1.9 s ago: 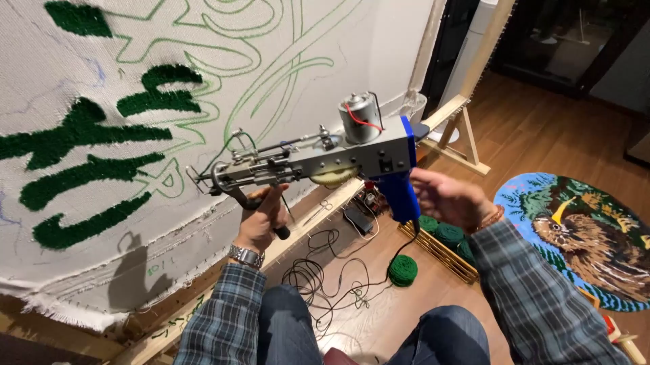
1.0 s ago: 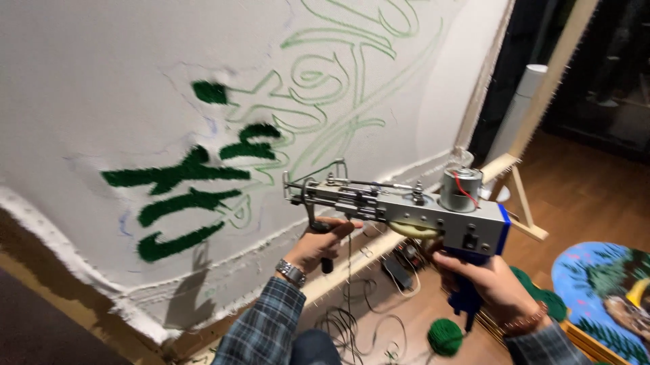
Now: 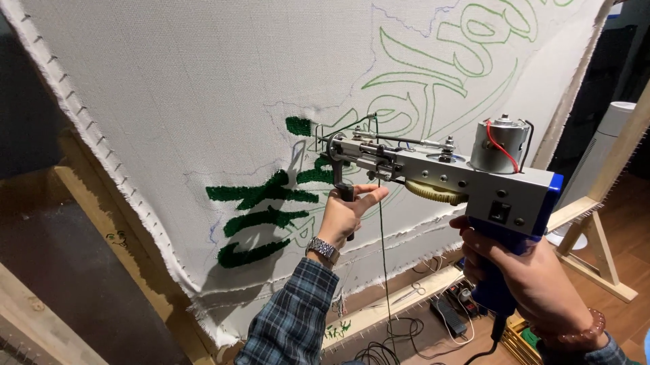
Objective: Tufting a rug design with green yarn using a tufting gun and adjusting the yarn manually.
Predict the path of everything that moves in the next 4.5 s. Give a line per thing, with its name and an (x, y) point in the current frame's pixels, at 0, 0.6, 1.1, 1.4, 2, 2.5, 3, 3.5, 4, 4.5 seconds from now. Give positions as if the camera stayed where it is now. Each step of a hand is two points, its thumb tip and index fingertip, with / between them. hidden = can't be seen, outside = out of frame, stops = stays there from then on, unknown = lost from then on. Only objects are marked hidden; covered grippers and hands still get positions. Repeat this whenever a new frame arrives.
silver and blue tufting gun: (457, 179) (446, 173) (435, 172) (417, 169) (389, 163) (393, 156) (402, 153) (456, 175) (457, 175) (442, 176)
left hand: (384, 191)/(381, 190) (376, 185)/(374, 187) (373, 185)/(370, 184) (365, 179)/(363, 177) (348, 168)/(348, 168) (349, 160)/(348, 161) (351, 160)/(350, 157) (377, 182)/(385, 180) (384, 192)/(389, 192) (377, 198)/(383, 193)
right hand: (468, 237)/(453, 226) (452, 230)/(441, 218) (443, 227)/(431, 217) (422, 224)/(417, 211) (385, 210)/(384, 207) (391, 206)/(388, 198) (398, 204)/(391, 196) (462, 226)/(446, 216) (463, 233)/(451, 225) (449, 233)/(441, 226)

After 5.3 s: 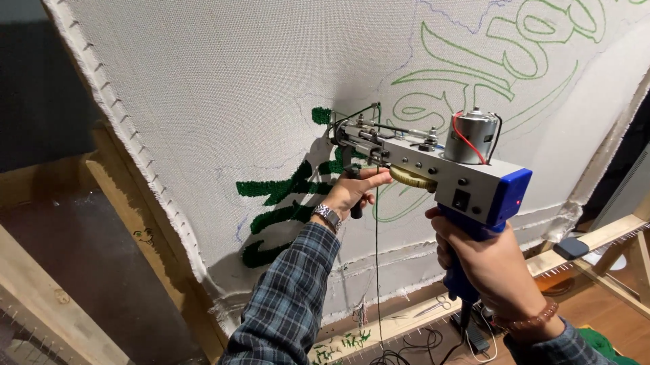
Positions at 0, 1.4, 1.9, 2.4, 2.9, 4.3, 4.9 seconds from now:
silver and blue tufting gun: (435, 168) (497, 174) (528, 194) (505, 191) (483, 187) (435, 166) (438, 160)
left hand: (389, 176)/(389, 173) (414, 183)/(418, 187) (433, 202)/(437, 196) (423, 205)/(428, 199) (411, 197)/(416, 191) (385, 168)/(386, 169) (386, 162)/(388, 160)
right hand: (435, 224)/(430, 218) (504, 237)/(486, 226) (541, 256)/(515, 243) (516, 256)/(498, 245) (494, 246)/(479, 239) (436, 216)/(429, 214) (438, 210)/(429, 210)

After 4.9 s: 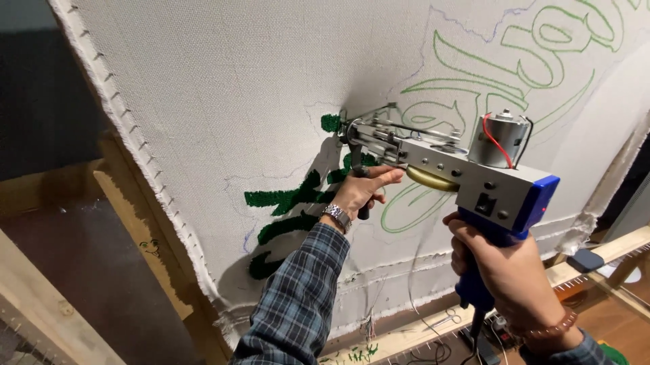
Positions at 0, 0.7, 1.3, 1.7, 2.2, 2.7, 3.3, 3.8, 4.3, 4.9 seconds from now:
silver and blue tufting gun: (455, 172) (479, 179) (555, 206) (551, 209) (533, 209) (509, 196) (454, 180) (466, 171) (496, 187) (575, 220)
left hand: (400, 173)/(400, 172) (415, 182)/(414, 178) (462, 201)/(435, 173) (463, 212)/(469, 210) (448, 215)/(456, 208) (436, 205)/(440, 200) (407, 179)/(405, 180) (412, 170)/(414, 168) (424, 193)/(430, 186) (483, 213)/(477, 211)
right hand: (457, 225)/(447, 225) (488, 236)/(470, 227) (573, 276)/(543, 258) (567, 280)/(544, 265) (545, 274)/(525, 261) (525, 262)/(504, 249) (462, 235)/(453, 233) (470, 229)/(460, 228) (509, 251)/(487, 240) (591, 290)/(562, 278)

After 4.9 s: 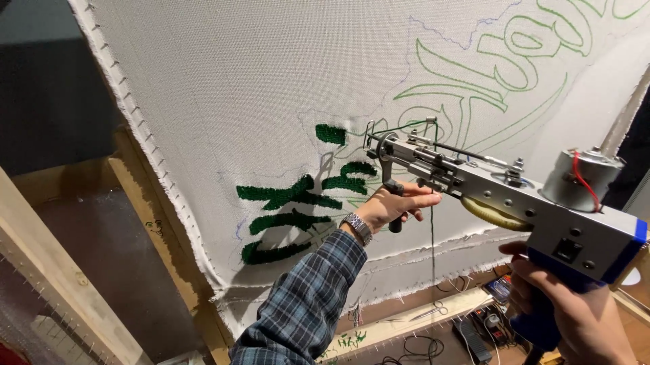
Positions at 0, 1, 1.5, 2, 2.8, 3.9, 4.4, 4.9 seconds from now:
silver and blue tufting gun: (513, 203) (518, 245) (529, 253) (527, 259) (518, 261) (455, 304) (438, 297) (403, 291)
left hand: (439, 198)/(439, 199) (338, 143)/(336, 139) (338, 155)/(329, 149) (337, 143)/(336, 141) (373, 195)/(363, 199) (382, 300)/(379, 310) (370, 297)/(368, 306) (340, 303)/(339, 315)
right hand: (518, 261)/(500, 253) (518, 297)/(498, 283) (524, 310)/(509, 298) (524, 316)/(508, 301) (526, 318)/(510, 304) unknown

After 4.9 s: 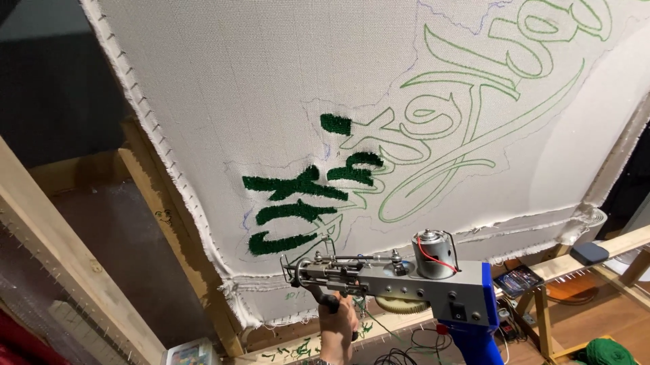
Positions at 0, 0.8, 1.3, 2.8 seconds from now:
silver and blue tufting gun: (411, 285) (422, 319) (433, 328) (366, 354)
left hand: (347, 295)/(346, 307) (342, 314)/(341, 325) (354, 325)/(352, 326) (333, 363)/outside

